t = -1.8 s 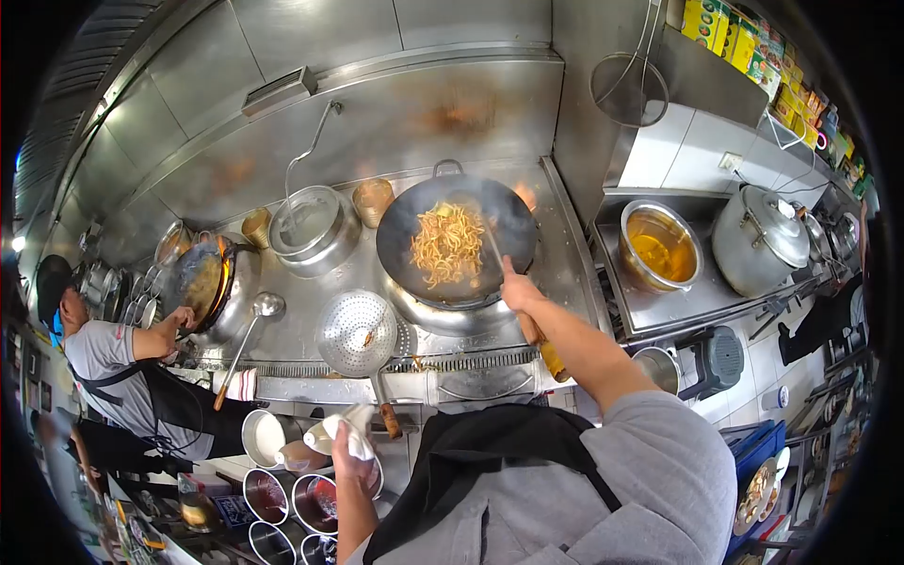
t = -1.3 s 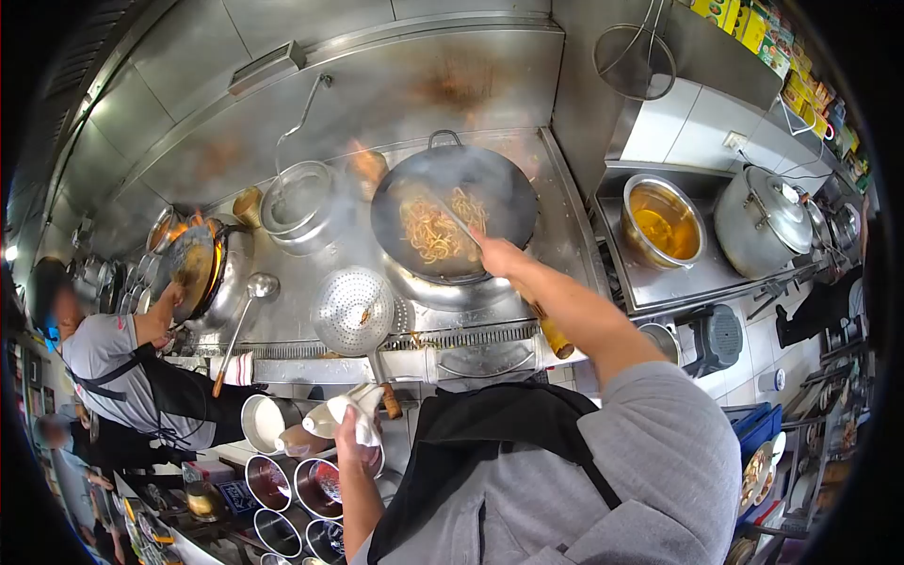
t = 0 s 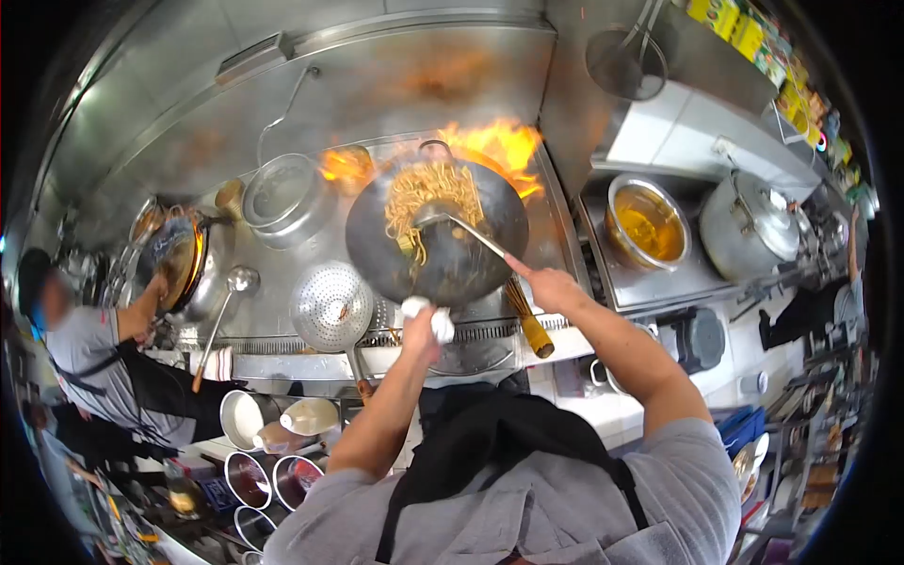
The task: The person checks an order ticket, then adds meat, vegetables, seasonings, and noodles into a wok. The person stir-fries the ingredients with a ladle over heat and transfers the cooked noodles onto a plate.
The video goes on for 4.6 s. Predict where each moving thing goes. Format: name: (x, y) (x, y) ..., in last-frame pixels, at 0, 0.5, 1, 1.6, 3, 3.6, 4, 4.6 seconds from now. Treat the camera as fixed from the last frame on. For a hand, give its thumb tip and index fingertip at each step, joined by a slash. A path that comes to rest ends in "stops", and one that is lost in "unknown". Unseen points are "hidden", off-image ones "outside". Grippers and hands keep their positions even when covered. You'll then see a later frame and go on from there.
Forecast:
black wok: (436, 232) (435, 251) (434, 259) (422, 220) (428, 219) (439, 221) (430, 262) (412, 260)
long steel ladle with wooden handle: (492, 244) (529, 307) (532, 283) (522, 295) (503, 232) (496, 249) (518, 329) (547, 267)
white cloth: (431, 318) (429, 313) (423, 313) (437, 277) (363, 333) (435, 299) (423, 329) (428, 307)
left hand: (435, 305)/(437, 300) (427, 290)/(437, 287) (426, 304)/(430, 302) (437, 268)/(442, 270) (368, 328)/(368, 319) (437, 288)/(441, 288) (418, 306)/(421, 305) (429, 303)/(433, 300)
right hand: (546, 290)/(510, 257) (585, 347)/(557, 306) (592, 335)/(564, 291) (569, 347)/(549, 308) (567, 262)/(529, 239) (548, 296)/(518, 259) (559, 397)/(552, 359) (563, 337)/(568, 288)

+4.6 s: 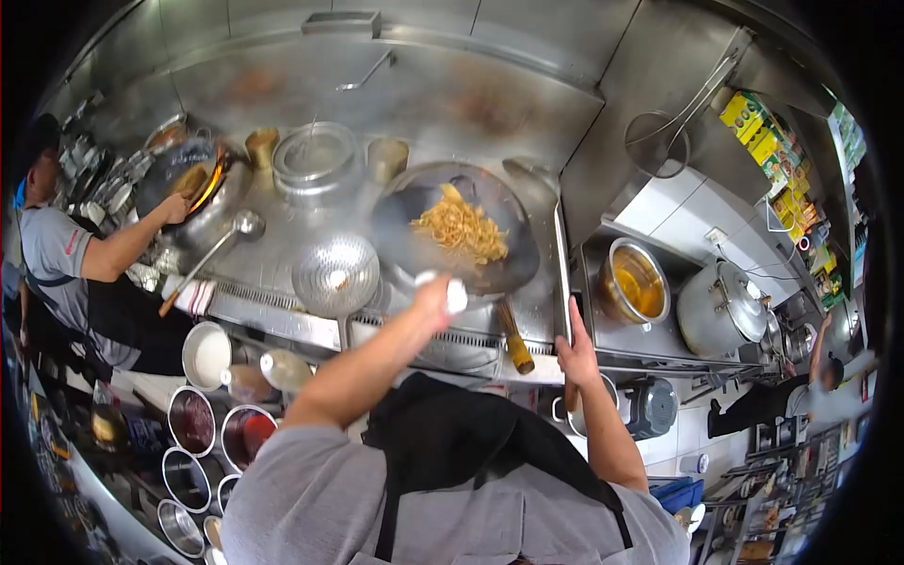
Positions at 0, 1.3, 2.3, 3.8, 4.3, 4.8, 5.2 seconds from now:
black wok: (455, 240) (473, 235) (464, 209) (464, 230) (465, 208) (470, 229) (461, 231)
long steel ladle with wooden handle: (564, 280) (567, 259) (477, 231) (541, 265) (556, 224) (492, 291) (497, 269)
white cloth: (446, 291) (457, 283) (450, 274) (437, 317) (432, 279) (440, 303) (443, 345)
left hand: (449, 287)/(452, 286) (456, 276)/(459, 274) (460, 259)/(457, 262) (444, 295)/(445, 290) (441, 269)/(440, 268) (448, 288)/(446, 288) (444, 329)/(443, 332)
right hand: (562, 342)/(576, 301) (566, 326)/(576, 285) (505, 270)/(495, 239) (545, 323)/(550, 285) (548, 293)/(565, 247) (501, 291)/(494, 282) (520, 286)/(495, 266)

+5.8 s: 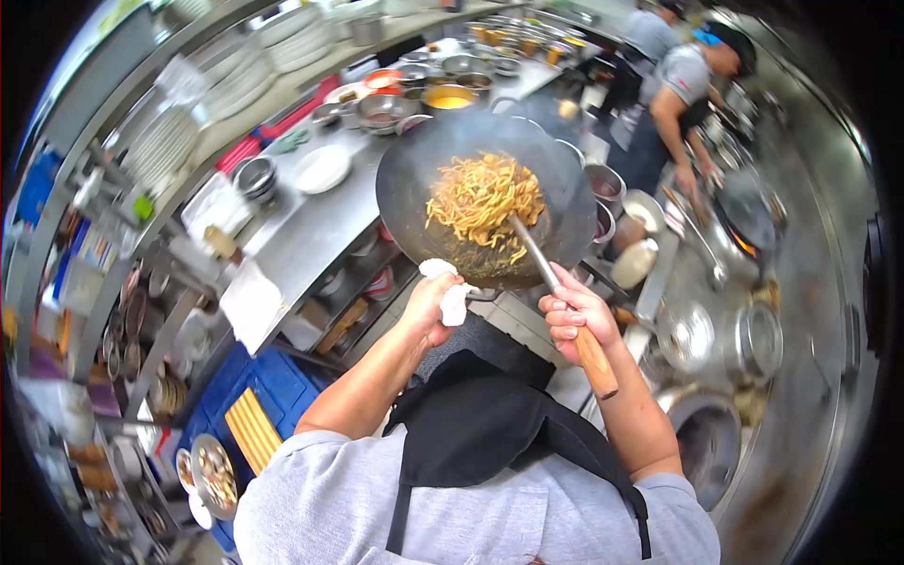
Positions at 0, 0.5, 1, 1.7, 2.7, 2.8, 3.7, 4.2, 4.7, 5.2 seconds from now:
black wok: (484, 202) (459, 216) (409, 178) (438, 159) (433, 202) (433, 192) (408, 187) (408, 185) (412, 180) (429, 174)
long steel ladle with wooden handle: (545, 271) (530, 236) (474, 187) (471, 151) (523, 198) (537, 191) (538, 172) (541, 124) (494, 179) (450, 170)
white cloth: (448, 292) (472, 297) (436, 256) (497, 222) (472, 267) (472, 258) (455, 248) (451, 245) (448, 245) (471, 237)
white deep plate: (322, 169) (322, 169) (322, 169) (431, 141) (490, 167) stops
left hand: (457, 276)/(457, 276) (472, 280)/(470, 283) (433, 246)/(439, 248) (484, 212)/(488, 212) (471, 255)/(467, 257) (469, 246)/(466, 248) (449, 236)/(445, 237) (448, 233)/(443, 235) (445, 233)/(440, 235) (468, 224)/(464, 228)
right hand: (557, 286)/(547, 259) (549, 240)/(524, 230) (495, 157)/(473, 157) (454, 165)/(453, 160) (546, 209)/(539, 209) (559, 202)/(550, 202) (571, 192)/(557, 179) (594, 133)/(570, 121) (545, 195)/(526, 174) (491, 191)/(467, 163)

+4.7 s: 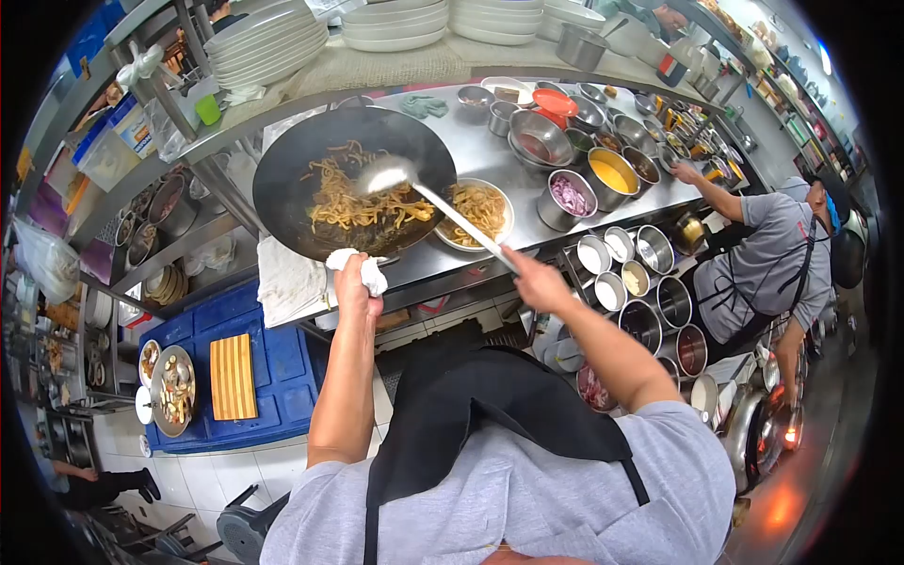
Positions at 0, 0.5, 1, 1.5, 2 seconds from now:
black wok: (355, 185) (364, 184) (373, 177) (374, 170) (379, 159)
long steel ladle with wooden handle: (466, 226) (405, 191) (457, 156) (506, 196) (510, 221)
white cloth: (360, 270) (378, 273) (384, 265) (382, 251) (386, 229)
left hand: (364, 257)/(357, 256) (383, 259)/(376, 259) (390, 250)/(382, 249) (388, 234)/(383, 237) (392, 215)/(387, 218)
right hand: (525, 276)/(511, 239) (446, 238)/(433, 192) (502, 215)/(482, 173) (571, 227)/(539, 201) (578, 262)/(550, 234)

